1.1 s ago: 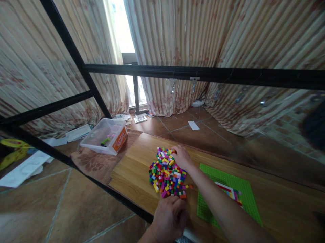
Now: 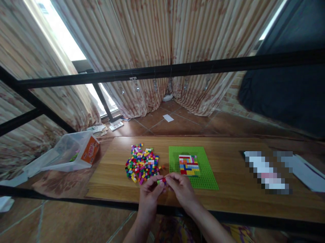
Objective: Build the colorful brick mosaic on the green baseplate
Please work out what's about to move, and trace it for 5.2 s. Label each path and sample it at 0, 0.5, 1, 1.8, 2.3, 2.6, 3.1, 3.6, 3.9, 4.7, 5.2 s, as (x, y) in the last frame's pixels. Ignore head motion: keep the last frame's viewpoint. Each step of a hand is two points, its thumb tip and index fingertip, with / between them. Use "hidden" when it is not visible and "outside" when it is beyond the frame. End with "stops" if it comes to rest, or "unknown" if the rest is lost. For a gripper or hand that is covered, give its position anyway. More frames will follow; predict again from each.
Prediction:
small stack of pink, red and yellow bricks: (164, 180) (167, 183) (169, 181) (170, 179) hidden hidden hidden (171, 178) hidden hidden hidden
small green and white brick piece: (159, 182) hidden hidden hidden (167, 178) (171, 180) (173, 180) (156, 177) (150, 178) hidden hidden
right hand: (165, 177)/(163, 181) (171, 176)/(168, 181) (165, 176)/(164, 183) (174, 173)/(169, 179) (171, 169)/(168, 183) (173, 170)/(173, 185) (177, 172)/(176, 185) (169, 169)/(166, 172) (164, 158)/(162, 159) (162, 158)/(159, 155) (159, 180)/(157, 175)

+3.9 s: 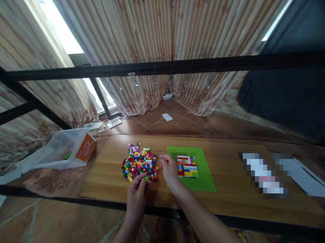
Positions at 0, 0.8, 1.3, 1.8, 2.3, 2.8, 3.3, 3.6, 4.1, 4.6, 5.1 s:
small orange brick: hidden (155, 177) (154, 178) (157, 178) (159, 178) (162, 179) hidden hidden hidden hidden hidden
small red and pink brick piece: hidden hidden hidden hidden hidden hidden hidden hidden hidden (152, 179) (156, 188)
left hand: (147, 178)/(146, 174) (149, 180)/(148, 172) (144, 185)/(145, 178) (147, 185)/(148, 178) (160, 180)/(160, 185) (160, 181)/(160, 187) (155, 177)/(156, 180) (150, 180)/(151, 180) (136, 171)/(135, 169) (150, 183)/(152, 175) (161, 190)/(159, 193)
right hand: (162, 159)/(159, 159) (159, 159)/(156, 156) (156, 181)/(154, 176) (157, 176)/(156, 181) (161, 175)/(160, 183) (164, 174)/(163, 185) (160, 175)/(155, 176) (160, 175)/(153, 171) (159, 181)/(153, 181) (155, 180)/(152, 178) (158, 182)/(158, 189)

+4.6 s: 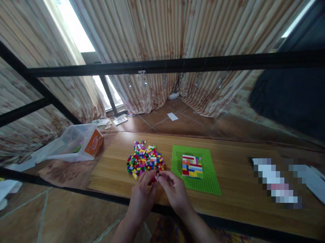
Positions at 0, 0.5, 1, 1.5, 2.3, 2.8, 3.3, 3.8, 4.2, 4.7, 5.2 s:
small red and pink brick piece: (156, 177) (161, 185) hidden hidden hidden hidden hidden hidden hidden hidden hidden
yellow brick: hidden hidden hidden hidden hidden hidden hidden (153, 175) (178, 177) (200, 161) (198, 160)
left hand: (155, 181)/(157, 172) (165, 188)/(163, 191) (154, 184)/(153, 186) (146, 181)/(145, 178) (135, 179)/(136, 173) (139, 177)/(135, 173) (139, 174)/(133, 170) (153, 180)/(149, 171) (178, 186)/(180, 175) (185, 180)/(182, 166) (183, 180)/(182, 167)
right hand: (160, 177)/(157, 176) (163, 180)/(162, 186) (165, 178)/(164, 183) (166, 175)/(162, 171) (160, 182)/(155, 183) (160, 185)/(155, 186) (160, 186)/(155, 187) (164, 181)/(159, 179) (182, 180)/(178, 177) (201, 161)/(200, 160) (199, 161)/(198, 160)

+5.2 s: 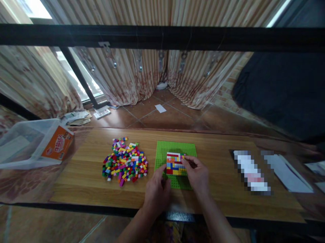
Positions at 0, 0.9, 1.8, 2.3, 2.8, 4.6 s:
small lime green brick: hidden hidden hidden (156, 172) (186, 155) (188, 156)
right hand: (183, 159)/(183, 158) (187, 160)/(188, 164) (134, 177)/(132, 177) (159, 174)/(156, 173) (186, 157)/(186, 159) (188, 157)/(191, 162)

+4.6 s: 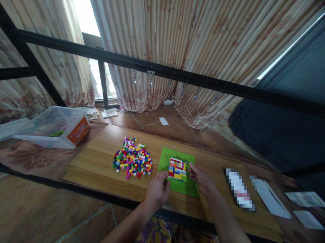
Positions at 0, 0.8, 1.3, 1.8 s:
small red brick: hidden (139, 177) (139, 176) (162, 175)
right hand: (188, 165)/(190, 170) (147, 176)/(144, 178) (141, 176)/(139, 179) (162, 177)/(162, 178)

